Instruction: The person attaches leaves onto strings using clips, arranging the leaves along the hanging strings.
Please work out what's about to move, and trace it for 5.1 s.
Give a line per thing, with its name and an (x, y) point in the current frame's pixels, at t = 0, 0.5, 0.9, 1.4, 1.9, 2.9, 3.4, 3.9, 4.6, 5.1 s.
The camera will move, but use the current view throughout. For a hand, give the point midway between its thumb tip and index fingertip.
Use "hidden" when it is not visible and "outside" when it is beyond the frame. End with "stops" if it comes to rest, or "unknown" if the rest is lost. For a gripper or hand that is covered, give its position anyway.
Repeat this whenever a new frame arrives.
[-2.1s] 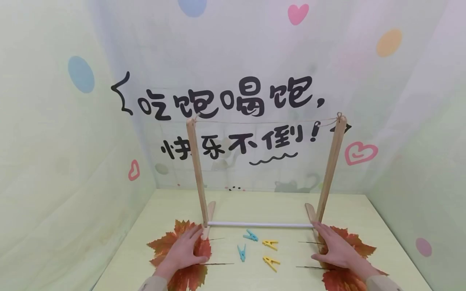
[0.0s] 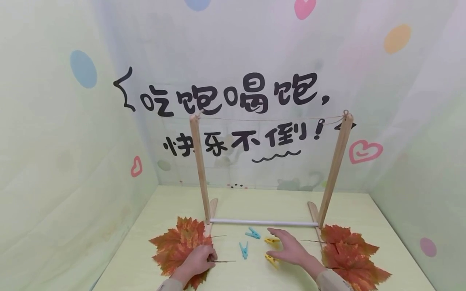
red-orange maple leaf: (180, 264) (179, 266) (175, 264) (170, 266) (167, 269) (171, 267) (178, 267) (186, 264) (196, 254) (203, 242)
blue clothespin: (244, 251) (244, 251) (244, 251) (244, 251) (244, 251) (245, 250) (246, 249) (250, 239) (261, 218) (262, 213)
left hand: (209, 261) (208, 259) (204, 251) (200, 246) (196, 247) (196, 246) (196, 242) (200, 236) (208, 226) (209, 214)
right hand: (259, 239) (252, 242) (245, 244) (239, 246) (237, 244) (239, 249) (236, 248) (240, 235) (251, 218) (253, 211)

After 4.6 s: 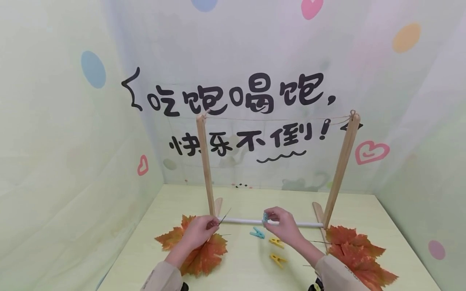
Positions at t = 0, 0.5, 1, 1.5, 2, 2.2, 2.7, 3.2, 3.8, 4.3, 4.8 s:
red-orange maple leaf: (202, 252) (208, 241) (216, 230) (228, 211) (233, 195) (232, 191) (231, 178) (232, 172) (232, 171) (233, 170) (235, 169)
blue clothespin: (266, 218) (267, 213) (268, 202) (266, 189) (265, 175) (265, 170) (263, 163) (257, 145) (247, 125) (237, 114) (235, 113)
left hand: (213, 225) (214, 213) (219, 204) (223, 187) (226, 171) (226, 168) (222, 151) (221, 144) (221, 141) stops
right hand: (256, 217) (258, 211) (259, 200) (258, 187) (259, 175) (258, 170) (257, 162) (251, 143) (243, 123) (235, 111) (234, 110)

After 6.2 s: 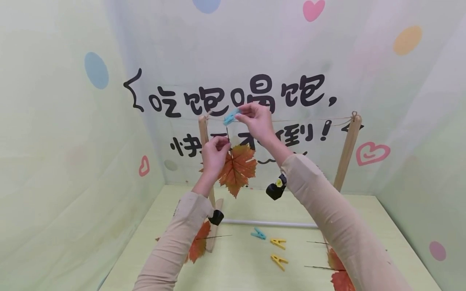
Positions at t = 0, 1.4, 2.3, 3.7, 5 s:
red-orange maple leaf: (234, 169) (232, 169) (225, 168) stops
red-orange maple leaf: (196, 242) (196, 242) (196, 242) (196, 242) (188, 236)
left hand: (222, 141) (220, 142) (219, 163) (213, 222) (211, 234)
right hand: (229, 113) (244, 122) (270, 160) (277, 212) (270, 229)

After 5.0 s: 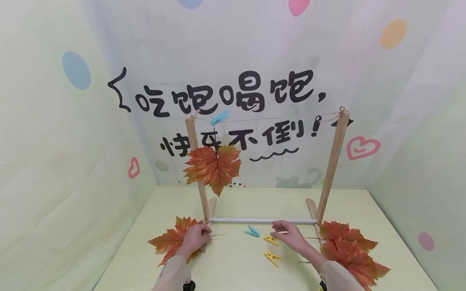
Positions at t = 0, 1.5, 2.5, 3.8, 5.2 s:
red-orange maple leaf: (176, 238) (181, 241) (216, 238) (237, 234) (251, 232)
yellow clothespin: (272, 240) (270, 240) (272, 240) (278, 225) (281, 190)
left hand: (205, 234) (206, 223) (217, 209) (229, 202) (241, 199)
right hand: (263, 227) (263, 233) (267, 238) (273, 224) (279, 190)

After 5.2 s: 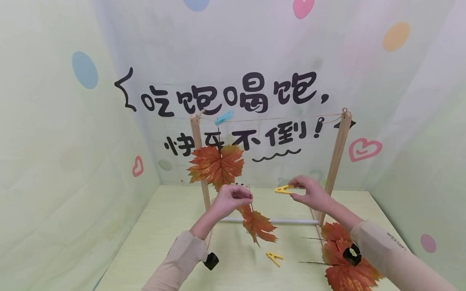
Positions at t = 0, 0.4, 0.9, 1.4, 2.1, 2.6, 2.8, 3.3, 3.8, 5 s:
red-orange maple leaf: (257, 225) (256, 221) (252, 205) (251, 193) (250, 177) (249, 171) (248, 170) (248, 169) (248, 168) (251, 166)
yellow clothespin: (284, 190) (283, 180) (281, 170) (283, 157) (281, 147) (276, 141) (272, 138) (263, 122) (259, 115) (257, 116)
left hand: (244, 198) (247, 195) (246, 184) (248, 166) (245, 144) (242, 136) stops
right hand: (281, 190) (280, 181) (279, 170) (282, 156) (279, 147) (273, 141) (269, 137) (262, 120) (256, 113) (254, 113)

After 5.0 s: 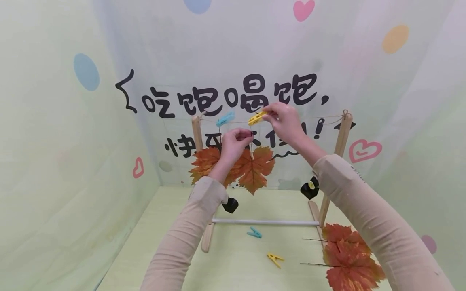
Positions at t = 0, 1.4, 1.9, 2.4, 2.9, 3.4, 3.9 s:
left hand: (245, 135) (241, 138) (239, 145) (244, 158) (249, 170) (253, 184) (254, 195)
right hand: (255, 114) (270, 126) (278, 143) (284, 162) (290, 181) (294, 197) (302, 215)

